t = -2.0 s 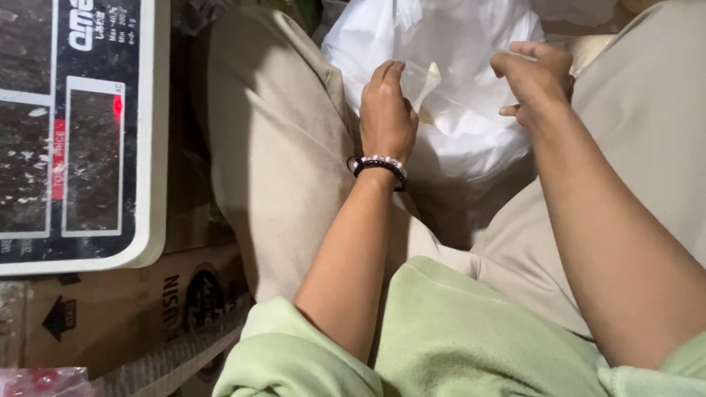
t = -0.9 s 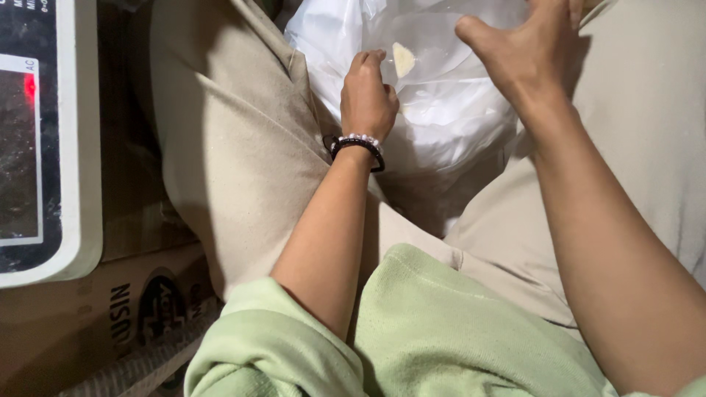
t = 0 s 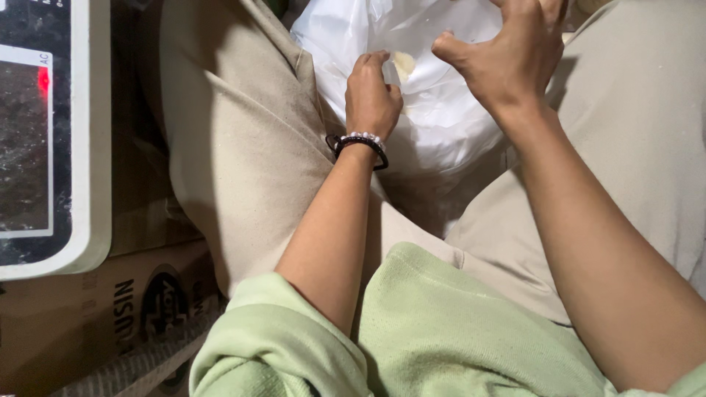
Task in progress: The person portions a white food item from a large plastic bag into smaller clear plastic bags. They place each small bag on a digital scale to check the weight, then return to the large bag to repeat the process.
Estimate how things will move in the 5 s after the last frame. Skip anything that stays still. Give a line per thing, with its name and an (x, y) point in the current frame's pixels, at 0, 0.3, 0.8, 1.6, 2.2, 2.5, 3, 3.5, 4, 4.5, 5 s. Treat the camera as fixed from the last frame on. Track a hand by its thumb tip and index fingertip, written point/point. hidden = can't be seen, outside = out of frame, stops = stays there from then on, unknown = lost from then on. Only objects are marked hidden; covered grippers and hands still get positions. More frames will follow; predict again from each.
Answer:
clear plastic scoop: (439, 39) (440, 27) (443, 28) (432, 34) (464, 32) (451, 64) (427, 84) (421, 89) (428, 90) (429, 90) (424, 97)
small clear plastic bag: (392, 72) (391, 69) (391, 68) (391, 70) (394, 76) (391, 79) (385, 81) (373, 80) stops
left hand: (385, 87)/(384, 53) (386, 85)/(386, 51) (384, 83)/(382, 51) (385, 82)/(381, 54) (381, 89)/(388, 75) (381, 98)/(379, 86) (394, 106)/(374, 83) (367, 93)/(349, 60) (360, 93)/(351, 65) (362, 91)/(353, 69) (364, 97)/(354, 60)
right hand: (445, 43)/(476, 5) (441, 48)/(458, 1) (442, 57)/(447, 11) (440, 62)/(440, 16) (470, 47)/outside (443, 83)/(457, 41) (411, 110)/(419, 77) (406, 113)/(414, 81) (413, 111)/(424, 81) (412, 117)/(421, 81) (408, 123)/(414, 86)

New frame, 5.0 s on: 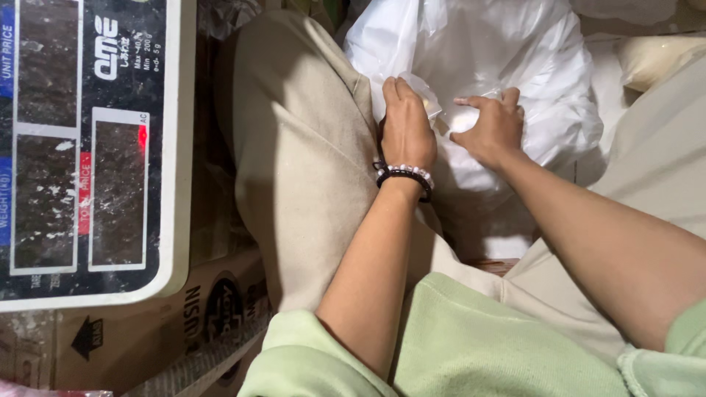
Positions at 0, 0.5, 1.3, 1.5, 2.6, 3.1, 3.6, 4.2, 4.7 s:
clear plastic scoop: (469, 112) (473, 102) (494, 96) (495, 100) (529, 63) (516, 60) (503, 57) (488, 52) (483, 60)
small clear plastic bag: (421, 95) (422, 95) (431, 99) (430, 100) (441, 94) (441, 92) (436, 91) (433, 92) (430, 92)
left hand: (410, 116)/(401, 80) (409, 113)/(402, 81) (413, 110)/(407, 82) (412, 114)/(413, 90) (416, 107)/(427, 77) (422, 107)/(431, 77) (423, 105)/(429, 73) (424, 105)/(427, 73) (424, 106)/(423, 75)
right hand: (452, 139)/(458, 102) (465, 116)/(478, 87) (512, 91)/(518, 67) (510, 94)/(514, 73) (558, 30)/(587, 10) unknown

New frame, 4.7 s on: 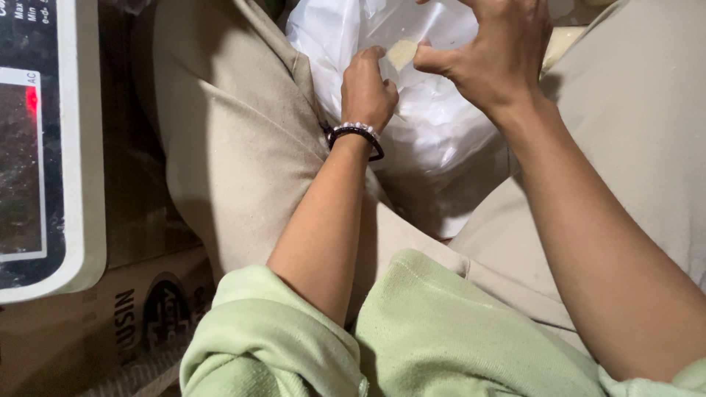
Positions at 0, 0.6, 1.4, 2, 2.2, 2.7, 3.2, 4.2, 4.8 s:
clear plastic scoop: (436, 28) (425, 34) (423, 36) (452, 46) (435, 70) (424, 79) (420, 84) (449, 71) (463, 40)
small clear plastic bag: (388, 68) (389, 64) (388, 68) (382, 57) (382, 56) (383, 58) (386, 46) (387, 49) (390, 54)
left hand: (382, 83)/(380, 50) (383, 79)/(378, 46) (382, 80)/(377, 46) (368, 72)/(364, 40) (365, 68)/(362, 32) (366, 71)/(366, 33) (371, 69)/(367, 24) (368, 70)/(365, 25) (374, 72)/(373, 33)
right hand: (427, 52)/(438, 10) (421, 57)/(432, 10) (429, 60)/(426, 9) (447, 73)/(458, 27) (426, 92)/(429, 50) (411, 105)/(413, 66) (411, 107)/(409, 70) (455, 73)/(464, 45) (489, 42)/(500, 9)

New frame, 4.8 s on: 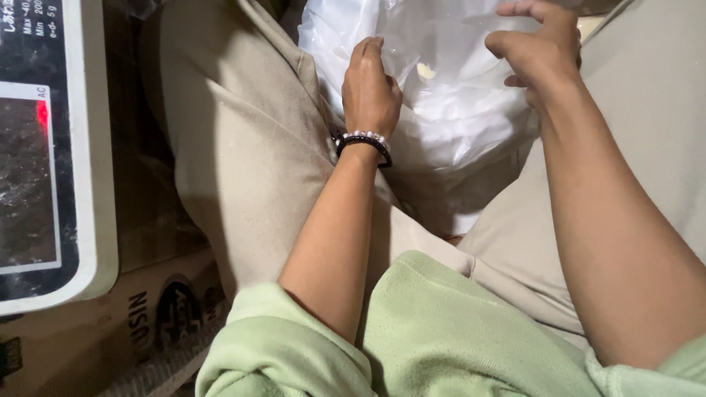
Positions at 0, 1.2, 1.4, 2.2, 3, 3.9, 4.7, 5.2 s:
clear plastic scoop: (469, 46) (469, 31) (451, 28) (434, 22) (424, 23) (422, 16) (448, 14) (433, 59)
small clear plastic bag: (395, 60) (392, 62) (391, 62) (389, 61) (388, 58) (388, 56) (386, 55) (376, 59)
left hand: (378, 78)/(377, 38) (379, 79)/(378, 42) (381, 79)/(377, 41) (381, 77)/(378, 40) (380, 72)/(374, 37) (381, 68)/(375, 40) (376, 71)/(366, 33) (370, 78)/(361, 49)
right hand: (496, 49)/(507, 15) (498, 16)/outside (473, 16)/outside (453, 34)/outside (434, 47)/outside (430, 53)/outside (443, 41)/outside (423, 84)/(428, 41)

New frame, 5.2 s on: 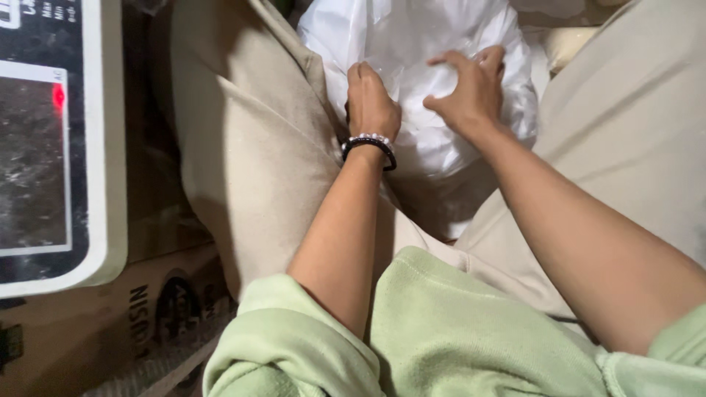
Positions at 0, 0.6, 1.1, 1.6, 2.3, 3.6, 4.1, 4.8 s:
clear plastic scoop: (441, 79) (422, 96) (430, 92) (424, 103) (424, 98) (451, 88) (453, 77) (468, 51)
left hand: (380, 97)/(372, 71) (384, 107)/(372, 76) (378, 101)/(360, 63) (376, 96)/(359, 54) (381, 101)/(359, 58) (379, 97)/(353, 57) (375, 91)/(363, 55) (377, 97)/(372, 60)
right hand: (431, 103)/(436, 63) (416, 121)/(413, 82) (420, 115)/(421, 79) (416, 128)/(414, 91) (412, 124)/(416, 86) (466, 90)/(471, 67) (473, 74)/(475, 49) (496, 38)/(512, 8)

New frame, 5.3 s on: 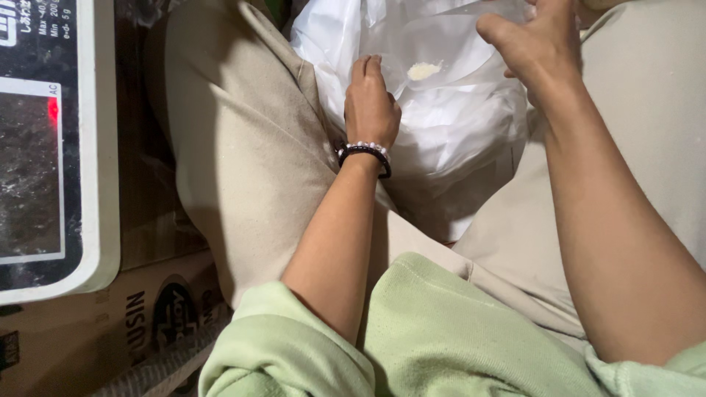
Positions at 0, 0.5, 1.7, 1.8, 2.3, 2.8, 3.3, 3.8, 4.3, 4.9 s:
clear plastic scoop: (461, 49) (454, 51) (440, 31) (437, 28) (423, 27) (414, 39) (409, 41) (411, 34) (410, 25) (432, 61)
small clear plastic bag: (392, 75) (389, 73) (388, 70) (388, 69) (387, 70) (384, 69) (384, 72) (384, 65) (382, 62) (378, 56)
left hand: (378, 95)/(375, 57) (375, 94)/(372, 56) (380, 86)/(375, 50) (380, 85)/(374, 48) (378, 85)/(371, 49) (378, 83)/(370, 49) (382, 80)/(372, 50) (375, 80)/(367, 43) (373, 79)/(364, 42) (368, 69)/(357, 33)
right hand: (485, 24)/outside (478, 34)/(484, 5) (453, 33)/outside (448, 35)/outside (429, 50)/outside (422, 64)/(410, 11) (421, 73)/outside (426, 56)/outside (435, 57)/outside (427, 92)/(434, 38)

